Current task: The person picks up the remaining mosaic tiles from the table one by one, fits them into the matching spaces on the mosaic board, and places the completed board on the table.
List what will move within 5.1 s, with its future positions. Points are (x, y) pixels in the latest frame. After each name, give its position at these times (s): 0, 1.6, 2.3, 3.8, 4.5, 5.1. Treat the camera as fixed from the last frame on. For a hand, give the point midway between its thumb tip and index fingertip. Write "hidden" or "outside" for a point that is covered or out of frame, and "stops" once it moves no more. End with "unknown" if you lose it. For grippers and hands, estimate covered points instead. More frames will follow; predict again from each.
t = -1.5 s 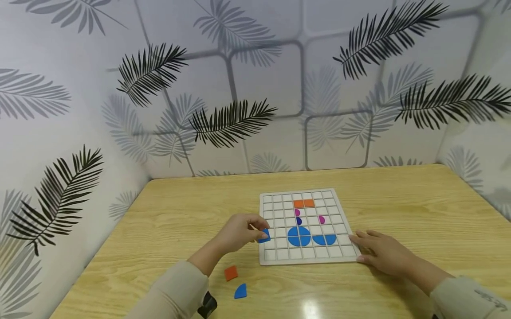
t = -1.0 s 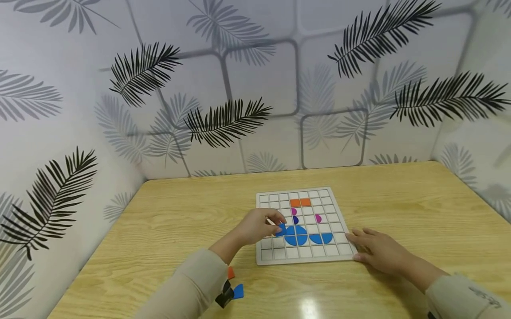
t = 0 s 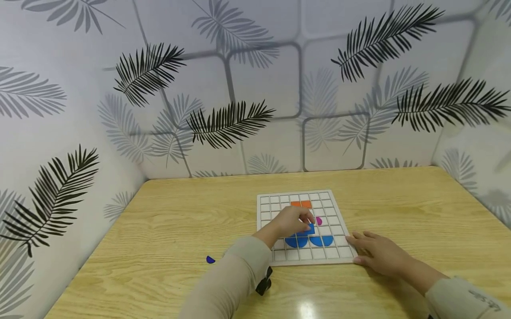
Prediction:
left hand: (308, 220) (312, 224) (311, 221) (280, 244) (253, 268) (247, 280)

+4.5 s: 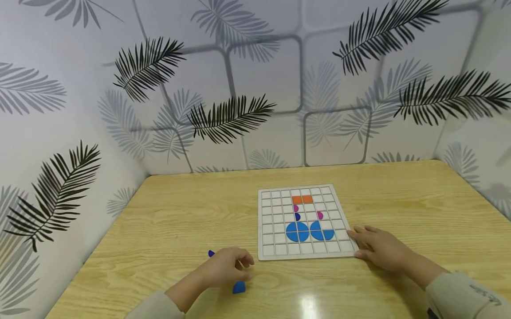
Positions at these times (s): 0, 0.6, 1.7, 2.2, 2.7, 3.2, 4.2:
blue quarter-circle tile: (240, 287) (241, 283) (243, 287) (245, 286) (261, 256) (284, 242) (314, 222)
left hand: (255, 262) (249, 274) (249, 280) (251, 276) (265, 248) (285, 235) (314, 218)

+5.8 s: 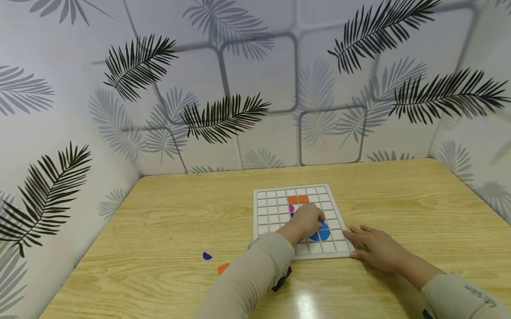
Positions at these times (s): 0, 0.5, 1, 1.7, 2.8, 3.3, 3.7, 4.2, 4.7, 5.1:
left hand: (317, 217) (317, 217) (319, 213) (295, 216) (240, 234) (221, 240) (215, 247) stops

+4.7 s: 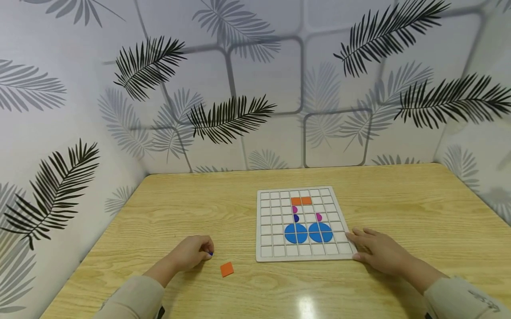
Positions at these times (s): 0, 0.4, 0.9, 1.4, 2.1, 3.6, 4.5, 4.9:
dark blue semicircle tile: (211, 253) (210, 253) (217, 246) (237, 235) (277, 220) (316, 208) stops
left hand: (217, 247) (217, 247) (224, 241) (245, 226) (278, 212) (314, 201) stops

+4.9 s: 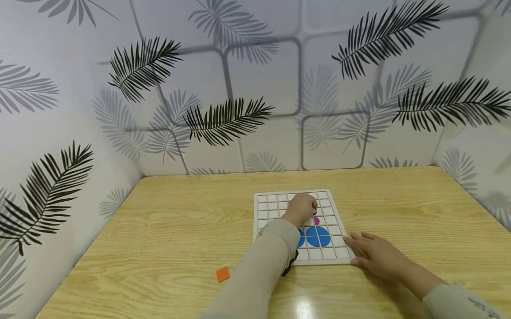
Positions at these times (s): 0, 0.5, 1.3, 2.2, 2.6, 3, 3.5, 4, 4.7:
left hand: (313, 205) (312, 205) (314, 206) (298, 205) (286, 215) (267, 228) (241, 247) (232, 260) (227, 269)

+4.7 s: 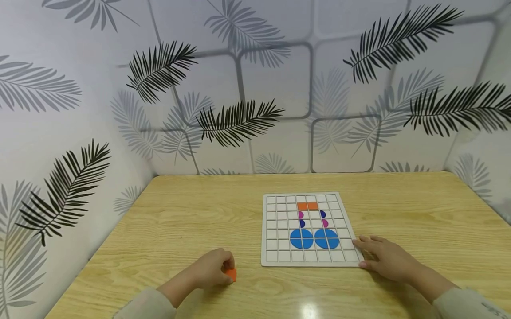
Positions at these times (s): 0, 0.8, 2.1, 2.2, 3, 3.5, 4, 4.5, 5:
orange square tile: (232, 275) (239, 276) (290, 227) (295, 224) (316, 205) (322, 205) (324, 203) stops
left hand: (237, 267) (243, 263) (288, 218) (292, 216) (312, 199) (316, 198) (318, 198) (318, 198) (319, 202)

